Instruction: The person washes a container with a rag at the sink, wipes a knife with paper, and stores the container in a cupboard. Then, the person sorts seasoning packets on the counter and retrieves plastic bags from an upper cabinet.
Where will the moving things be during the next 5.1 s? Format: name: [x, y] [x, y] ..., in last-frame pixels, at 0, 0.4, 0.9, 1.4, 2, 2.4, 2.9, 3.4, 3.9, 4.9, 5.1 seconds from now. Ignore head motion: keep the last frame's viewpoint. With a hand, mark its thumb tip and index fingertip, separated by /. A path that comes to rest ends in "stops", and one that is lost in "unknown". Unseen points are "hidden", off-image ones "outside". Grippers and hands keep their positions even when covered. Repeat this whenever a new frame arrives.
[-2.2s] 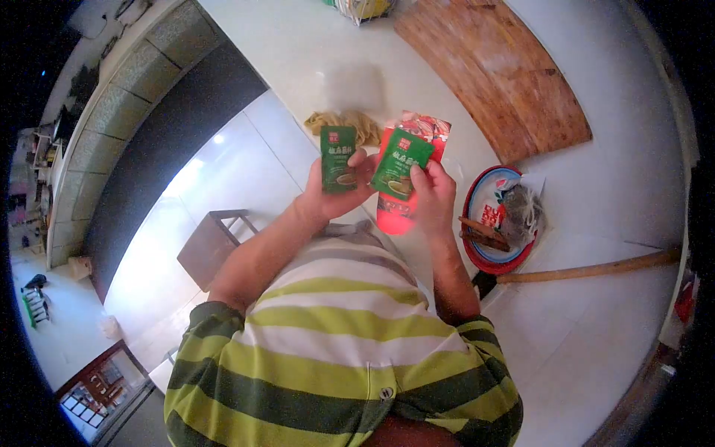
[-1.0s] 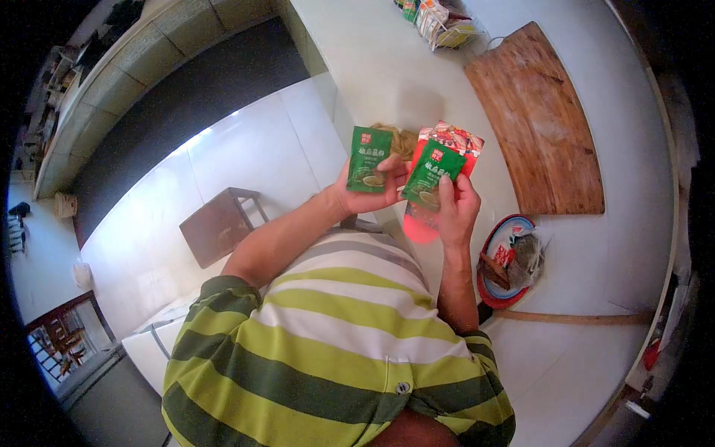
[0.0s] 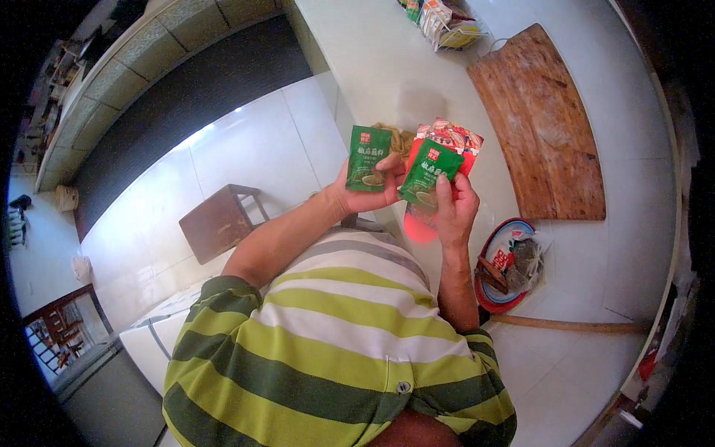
green seasoning packet: [368, 159] [369, 156] [381, 154] [385, 172] [385, 146] [384, 146] [384, 145] hidden hidden hidden hidden
green seasoning packet: [430, 173] [425, 167] [409, 162] [383, 179] [378, 177] [376, 179] [379, 180] [429, 191] [479, 186] [396, 171] [411, 166]
bunch of red seasoning packets: [438, 177] [435, 170] [433, 165] [433, 171] [434, 170] [431, 171] [432, 172] [446, 185] [470, 194] [394, 170] [410, 163]
left hand: [380, 138]/[378, 163] [382, 134]/[380, 160] [384, 139]/[400, 149] [390, 153]/[407, 154] [383, 151]/[401, 157] [379, 149]/[411, 154] [380, 148]/[414, 152] [411, 184]/[420, 181] [450, 181]/[455, 169] [391, 163]/[397, 170] [405, 154]/[410, 160]
right hand: [442, 174]/[437, 167] [440, 173]/[436, 168] [425, 170]/[435, 165] [454, 168]/[444, 178] [457, 167]/[446, 179] [455, 168]/[444, 177] [451, 169]/[445, 180] [430, 183]/[432, 192] [449, 198]/[488, 179] [455, 215]/[476, 204] [460, 211]/[460, 214]

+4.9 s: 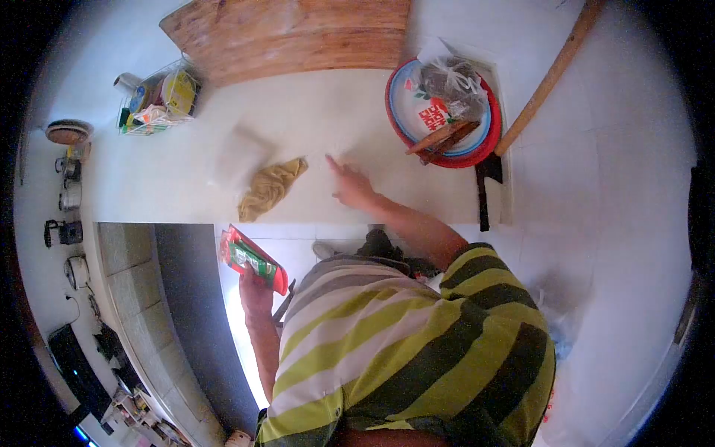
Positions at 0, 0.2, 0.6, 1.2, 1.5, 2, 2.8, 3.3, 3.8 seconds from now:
green seasoning packet: [252, 260] [249, 250] [241, 258] [245, 285] [239, 308] [228, 331] [325, 177] [333, 192] [333, 192]
bunch of red seasoning packets: [252, 259] [248, 247] [242, 256] [246, 285] [241, 307] [228, 329] [323, 180] [329, 196] [329, 196]
small clear bag of pale food: [345, 194] [342, 196] [427, 121] [430, 107] stops
flat translucent plastic bag: [240, 158] [240, 158] [240, 158] [240, 158] [247, 156] [253, 159] [439, 172] [421, 118] [382, 124]
left hand: [246, 261]/[256, 253] [239, 249]/[249, 239] [234, 258]/[243, 248] [240, 291]/[250, 282] [235, 313]/[241, 303] [222, 326]/[224, 317] [323, 173]/[319, 161] [334, 142]/[355, 144] [308, 182]/[325, 123]
right hand: [334, 190]/[334, 161] [335, 180]/[339, 179] [439, 104]/[435, 99] [369, 114]/[373, 90] [267, 162]/[274, 148] [257, 155]/[264, 136] [448, 209]/[452, 182] [449, 175]/[464, 136] [433, 150]/[449, 118]

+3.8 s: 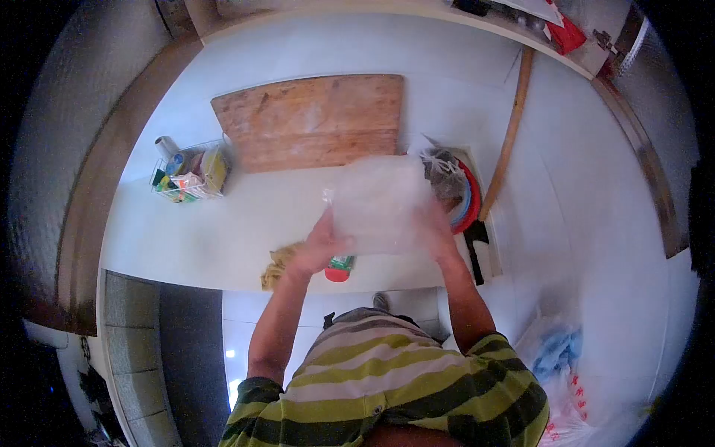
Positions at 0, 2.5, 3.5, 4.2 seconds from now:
left hand: [344, 224]/[349, 196] [276, 293]/[269, 289] [206, 312]/[164, 295] [194, 311]/[137, 306]

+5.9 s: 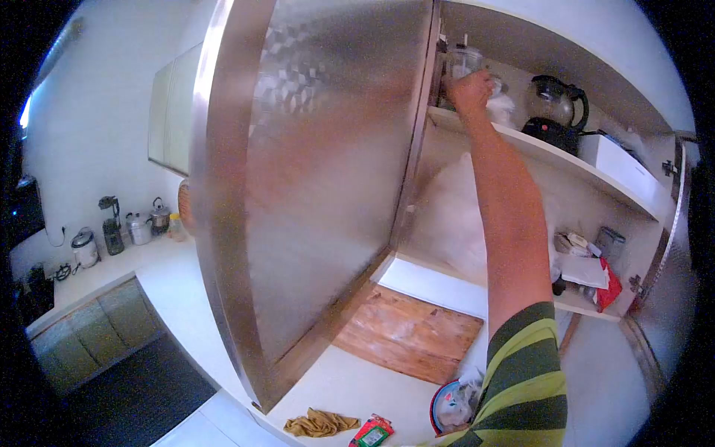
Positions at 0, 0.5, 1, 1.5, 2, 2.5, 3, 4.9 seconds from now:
clear lidded cup with straw: hidden hidden [443, 357] [420, 391] [419, 387] [456, 344] [521, 190] [460, 87]

